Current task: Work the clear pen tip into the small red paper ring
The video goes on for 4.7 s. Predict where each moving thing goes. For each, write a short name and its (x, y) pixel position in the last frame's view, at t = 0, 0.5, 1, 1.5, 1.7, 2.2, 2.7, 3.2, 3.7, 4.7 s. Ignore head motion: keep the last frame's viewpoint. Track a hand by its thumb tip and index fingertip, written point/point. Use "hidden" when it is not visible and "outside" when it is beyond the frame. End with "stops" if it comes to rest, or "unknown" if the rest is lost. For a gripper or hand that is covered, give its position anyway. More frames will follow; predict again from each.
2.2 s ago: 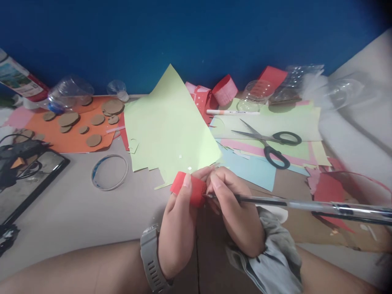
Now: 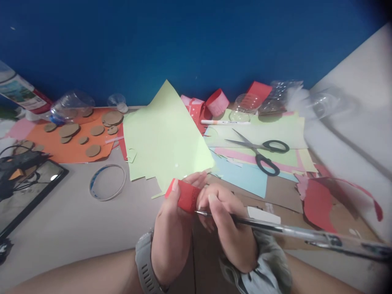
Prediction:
clear pen with black grip: (288, 232) (286, 230) (285, 241) (289, 234) (286, 239) (285, 230) (283, 232) (281, 230) stops

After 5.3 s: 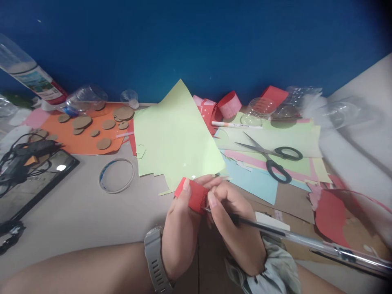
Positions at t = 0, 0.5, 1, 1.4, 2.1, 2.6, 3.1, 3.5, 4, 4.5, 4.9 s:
clear pen with black grip: (294, 238) (292, 241) (292, 240) (290, 241) (289, 245) (288, 239) (287, 240) (286, 240) (301, 243) (312, 243) (316, 249)
left hand: (192, 173)/(218, 176) (192, 173)/(220, 175) (191, 173)/(219, 176) (192, 173)/(219, 176) (191, 174)/(217, 176) (192, 173)/(220, 176) (192, 174)/(219, 176) (191, 173)/(219, 176) (208, 180)/(221, 178) (204, 175)/(217, 174) (212, 177)/(222, 176)
right hand: (206, 189)/(217, 217) (207, 190)/(216, 217) (208, 192)/(217, 218) (208, 193)/(218, 218) (207, 194)/(216, 217) (207, 195)/(217, 220) (205, 194)/(217, 220) (208, 196)/(219, 222) (224, 186)/(221, 213) (216, 186)/(218, 213) (219, 188)/(221, 213)

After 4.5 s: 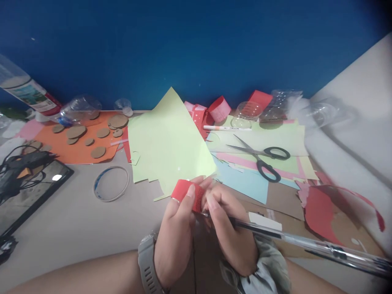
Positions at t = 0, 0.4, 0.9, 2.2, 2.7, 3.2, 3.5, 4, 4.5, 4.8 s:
clear pen with black grip: (294, 239) (297, 245) (292, 242) (291, 222) (294, 222) (283, 233) (298, 233) (290, 233) (290, 228) (291, 224)
left hand: (196, 178)/(209, 177) (203, 180)/(214, 178) (202, 180)/(213, 176) (200, 183)/(210, 181) (201, 183)/(212, 180) (197, 181)/(210, 179) (195, 184)/(206, 182) stops
right hand: (206, 189)/(210, 216) (210, 191)/(213, 216) (203, 194)/(211, 219) (218, 177)/(219, 206) (216, 174)/(218, 199) (218, 177)/(211, 201) (216, 173)/(212, 198) (214, 176)/(208, 200) (213, 176)/(212, 201) (214, 177)/(214, 202)

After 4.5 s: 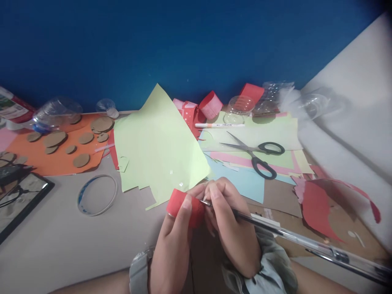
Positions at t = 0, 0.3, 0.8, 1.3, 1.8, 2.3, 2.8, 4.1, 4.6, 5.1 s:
clear pen with black grip: (291, 236) (292, 232) (288, 230) (285, 230) (284, 231) (284, 230) (285, 233) (283, 233) (282, 229) (281, 230)
left hand: (188, 191)/(197, 186) (190, 190)/(200, 185) (189, 190)/(200, 186) (190, 191)/(203, 186) (191, 192)/(203, 186) (189, 190)/(202, 185) (190, 190)/(204, 185) (190, 190)/(203, 189) (188, 191)/(203, 196) (188, 189)/(204, 195)

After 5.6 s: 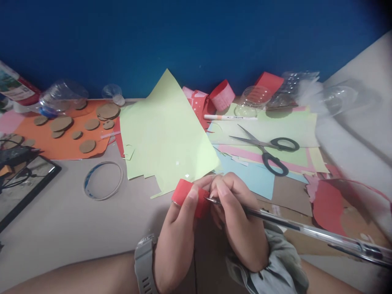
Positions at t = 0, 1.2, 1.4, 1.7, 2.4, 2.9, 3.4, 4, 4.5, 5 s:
clear pen with black grip: (297, 227) (296, 227) (295, 225) (294, 228) (293, 227) (292, 227) (291, 227) (302, 233) (323, 236) (317, 232)

